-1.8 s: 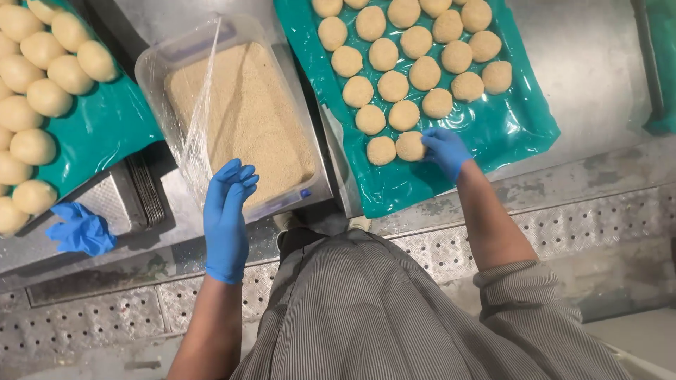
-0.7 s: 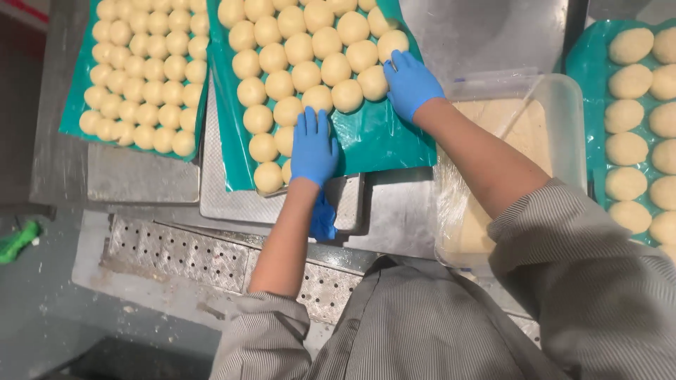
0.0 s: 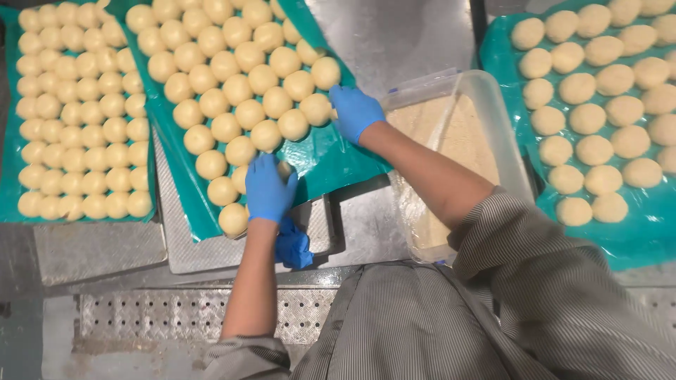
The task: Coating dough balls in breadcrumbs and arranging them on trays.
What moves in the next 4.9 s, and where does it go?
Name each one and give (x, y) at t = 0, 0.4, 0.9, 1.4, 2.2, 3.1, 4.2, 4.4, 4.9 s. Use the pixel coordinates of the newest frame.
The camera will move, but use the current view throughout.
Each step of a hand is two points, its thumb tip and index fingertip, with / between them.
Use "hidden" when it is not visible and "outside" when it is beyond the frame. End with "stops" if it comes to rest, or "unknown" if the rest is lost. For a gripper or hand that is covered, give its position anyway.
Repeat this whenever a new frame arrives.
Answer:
dough ball: (334, 110) (368, 143) (399, 124) (517, 176) outside (672, 226) (671, 214) stops
dough ball: (281, 171) (294, 174) (287, 183) (373, 189) hidden outside outside stops
dough ball: (316, 109) (316, 109) (316, 109) (316, 109) (316, 109) (316, 109) (316, 109) (316, 109) (321, 124)
left hand: (294, 175)/(276, 161) (287, 185)/(293, 168) (254, 189)/(266, 169) (339, 185)/(350, 171) (468, 211)/(476, 199) (618, 228)/(613, 214) (476, 236)/(474, 224) (376, 174)/(366, 162) (340, 136)/(336, 102)
right hand: (334, 111)/(335, 98) (357, 154)/(355, 128) (399, 126)/(402, 99) (507, 189)/(511, 154) outside (667, 222)/(652, 208) outside (667, 194)/outside (578, 219)/(589, 199)

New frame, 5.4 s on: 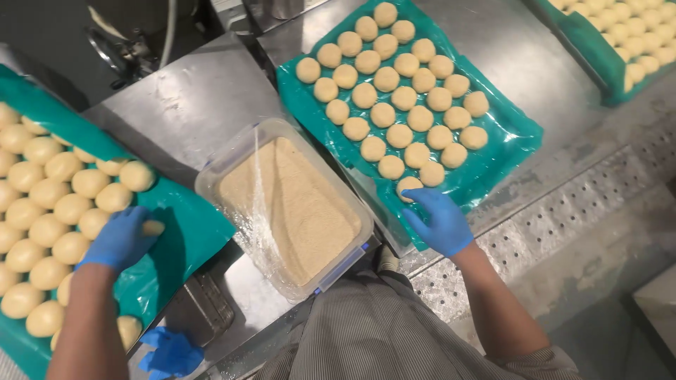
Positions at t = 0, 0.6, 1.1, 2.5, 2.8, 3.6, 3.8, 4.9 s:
dough ball: (151, 227) (288, 232) hidden (495, 119) stops
dough ball: (112, 232) (112, 232) (112, 232) (112, 232) (112, 232) (133, 228) (135, 234) hidden
left hand: (157, 210)/(145, 184) (284, 227)/(273, 198) (216, 274)/(199, 246) (342, 223)/(330, 200) (178, 231)/(157, 225) (144, 227)/(123, 215) (138, 241)/(130, 218) (247, 246)/(233, 211)
right hand: (404, 212)/(407, 193) (317, 216)/(302, 206) (306, 228)/(300, 217) (493, 123)/(498, 116) (476, 130)/(477, 120) (408, 197)/(407, 181) (402, 199)/(401, 183) (320, 217)/(313, 214)

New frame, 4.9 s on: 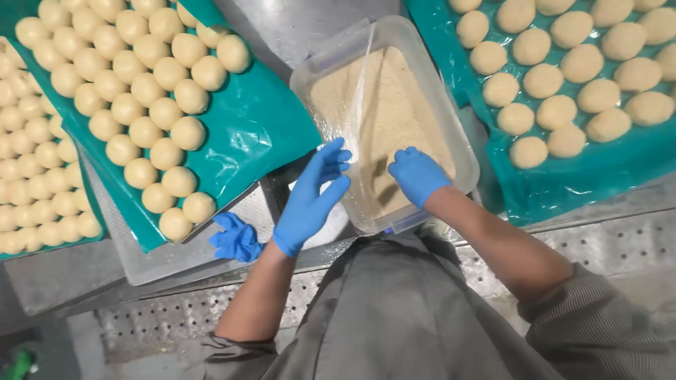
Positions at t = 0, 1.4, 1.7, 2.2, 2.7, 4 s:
dough ball: hidden (503, 176) (510, 180) (522, 186) (535, 192) (535, 192)
dough ball: (188, 133) (188, 133) (188, 133) (188, 133) (182, 167) hidden
dough ball: (167, 153) (167, 153) (167, 153) (167, 153) (154, 185) (142, 167)
left hand: (344, 182)/(337, 143) (472, 197)/(457, 189) (390, 211)/(399, 215) (172, 183)/(161, 180) (163, 177)/(158, 176) (135, 181)/(128, 157)
right hand: (400, 174)/(393, 169) (490, 194)/(506, 159) (491, 176)/(501, 148) (238, 169)/(234, 160) (179, 165)/(195, 158) (421, 189)/(412, 178)

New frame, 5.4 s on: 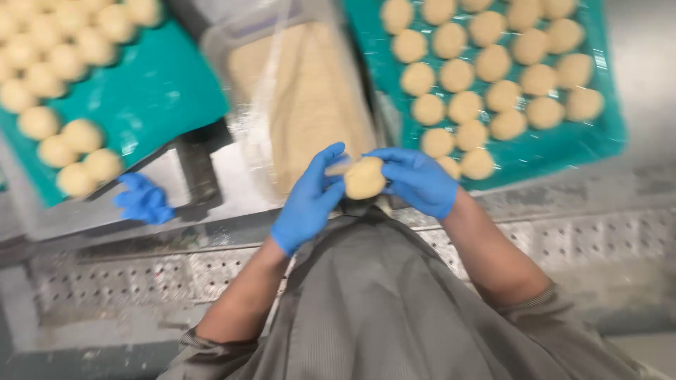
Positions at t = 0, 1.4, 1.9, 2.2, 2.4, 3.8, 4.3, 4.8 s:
dough ball: (364, 177) (532, 144) (524, 147) (518, 159) stops
dough ball: (77, 180) hidden hidden hidden hidden (335, 115) (562, 145) (534, 155)
dough ball: (103, 166) (103, 166) (103, 166) (103, 166) (103, 166) (95, 159) (112, 144) (241, 156)
right hand: (387, 165)/(370, 154) (553, 137)/(551, 131) (540, 140)/(546, 133) (544, 134)/(555, 123) (467, 127)/(465, 114) (351, 113)/(348, 109) (590, 140)/(581, 131) (552, 145)/(551, 144)

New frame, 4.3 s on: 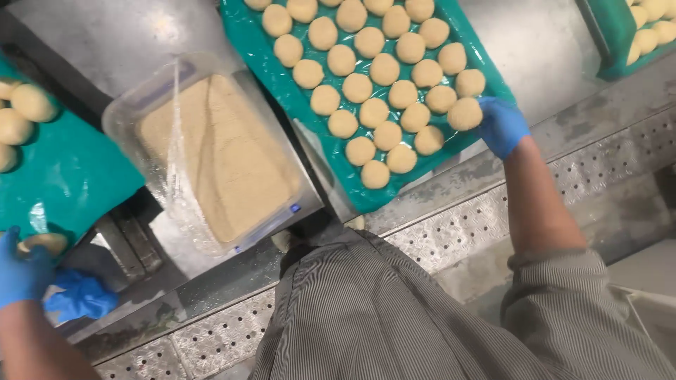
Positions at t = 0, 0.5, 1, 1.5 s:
dough ball: (465, 114) (454, 129) (463, 128) (463, 128)
dough ball: (42, 246) (167, 217) (383, 168) (299, 175)
right hand: (482, 104)/(473, 98) (463, 116)/(462, 115) (405, 168)/(385, 158) (311, 172)/(300, 162)

